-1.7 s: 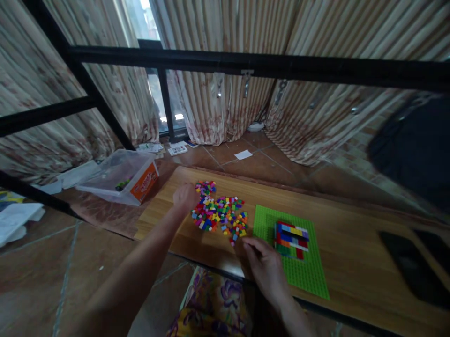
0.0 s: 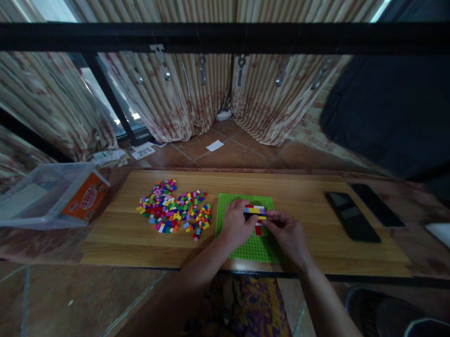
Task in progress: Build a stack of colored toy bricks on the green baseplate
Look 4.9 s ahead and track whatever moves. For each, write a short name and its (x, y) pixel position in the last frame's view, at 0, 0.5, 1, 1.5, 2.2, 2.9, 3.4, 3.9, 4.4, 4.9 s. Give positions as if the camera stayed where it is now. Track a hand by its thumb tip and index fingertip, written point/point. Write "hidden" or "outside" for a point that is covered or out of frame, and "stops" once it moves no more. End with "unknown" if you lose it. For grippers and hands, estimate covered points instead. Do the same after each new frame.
long red brick: hidden hidden hidden hidden (175, 185) (185, 201) (193, 226) (233, 244) (220, 232) (244, 227)
left hand: (254, 216)/(251, 204) (255, 216)/(252, 206) (234, 209)/(232, 197) (148, 186)/(154, 182) (159, 185)/(170, 185) (164, 193)/(176, 190) (197, 233)/(200, 236) (206, 239)/(207, 243) (218, 235)/(216, 242) (188, 215)/(190, 221)
right hand: (262, 219)/(265, 215) (262, 214)/(263, 213) (275, 214)/(270, 217) unknown

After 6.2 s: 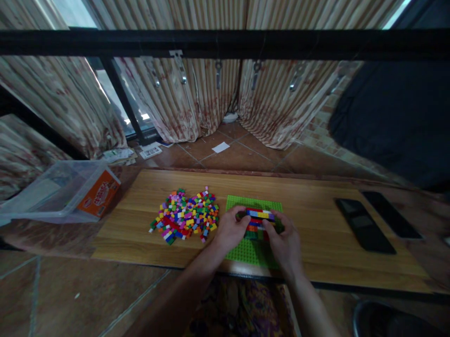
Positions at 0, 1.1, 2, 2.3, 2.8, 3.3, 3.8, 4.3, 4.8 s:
long red brick: hidden (173, 228) (168, 224) (168, 224) (175, 217) (201, 242) (253, 248) (264, 224) (263, 224)
left hand: (248, 218)/(247, 210) (164, 233)/(171, 223) (155, 235)/(154, 223) (149, 234)/(147, 223) (166, 247)/(159, 222) (197, 247)/(200, 233) (248, 248)/(250, 249) (255, 233)/(261, 223) (258, 239)/(262, 226)
right hand: (266, 220)/(270, 212) (274, 244)/(274, 238) (172, 227)/(175, 225) (170, 228)/(175, 227) (177, 221)/(179, 221) (209, 247)/(207, 245) (262, 251)/(259, 245) (273, 229)/(271, 226) (273, 226)/(274, 224)

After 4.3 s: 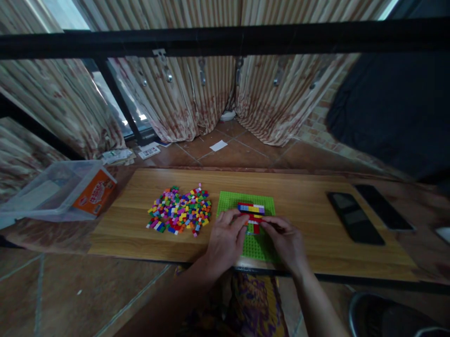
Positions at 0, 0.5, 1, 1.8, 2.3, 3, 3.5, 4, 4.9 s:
left hand: (244, 227)/(250, 218) (248, 233)/(252, 220) (246, 233)/(252, 220) (236, 240)/(242, 221) (188, 252)/(195, 238) (151, 235)/(156, 225) (149, 228)/(153, 221) (154, 227)/(158, 222) (152, 227)/(159, 222)
right hand: (262, 222)/(262, 220) (262, 220)/(264, 218) (263, 216)/(263, 215) (274, 219)/(272, 219) (243, 249)/(241, 243) (219, 240)/(217, 237) (186, 212)/(182, 213) (180, 212)/(179, 215) (193, 219)/(190, 220)

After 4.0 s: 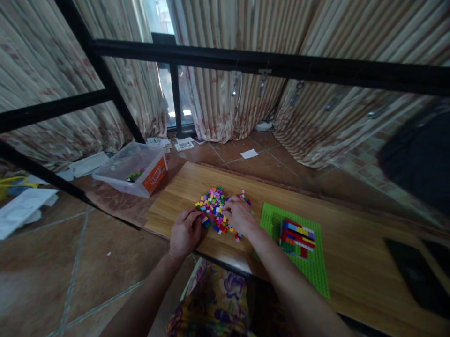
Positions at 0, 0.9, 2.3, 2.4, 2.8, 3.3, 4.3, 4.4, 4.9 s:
small green brick: hidden hidden (223, 233) (224, 234) hidden hidden hidden hidden (230, 218)
left hand: (201, 219)/(203, 214) (199, 219)/(204, 215) (222, 230)/(223, 237) (224, 230)/(223, 240) (227, 232)/(225, 241) (223, 223)/(222, 226) (220, 214)/(223, 211) (224, 213)/(226, 209) (237, 223)/(240, 220)
right hand: (224, 211)/(222, 214) (237, 222)/(232, 222) (226, 231)/(224, 233) (228, 232)/(225, 234) (230, 234)/(229, 237) (232, 223)/(230, 224) (239, 209)/(235, 208) (239, 210)/(234, 208) (236, 224)/(236, 217)

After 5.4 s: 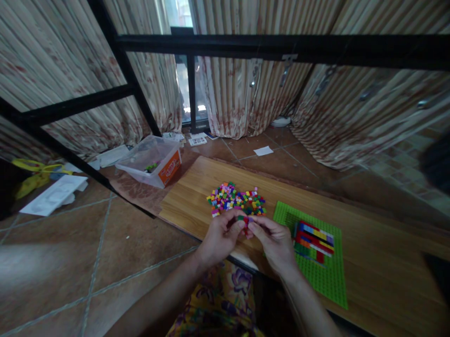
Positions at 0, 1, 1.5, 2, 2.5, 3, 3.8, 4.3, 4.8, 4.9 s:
left hand: (250, 222)/(251, 225) (248, 220)/(251, 217) (252, 223)/(251, 221) (251, 222)/(249, 221) (251, 220)/(249, 221) (250, 220)/(246, 222) (248, 219)/(243, 221) (255, 247)/(250, 248) (243, 238)/(243, 238) (241, 234)/(244, 231)
right hand: (249, 224)/(246, 219) (248, 216)/(244, 214) (249, 222)/(247, 221) (249, 225)/(246, 221) (249, 222)/(247, 221) (250, 223)/(247, 223) (250, 225)/(245, 221) (250, 248)/(247, 242) (257, 243)/(253, 244) (258, 238)/(252, 239)

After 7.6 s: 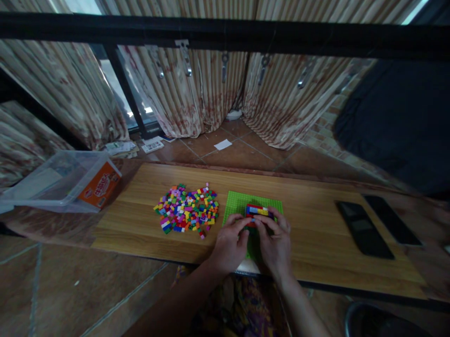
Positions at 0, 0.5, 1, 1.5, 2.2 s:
right hand: (258, 221)/(254, 218) (261, 221)/(257, 218) (259, 227)/(258, 226) (261, 227)/(259, 226) (263, 222)/(263, 220)

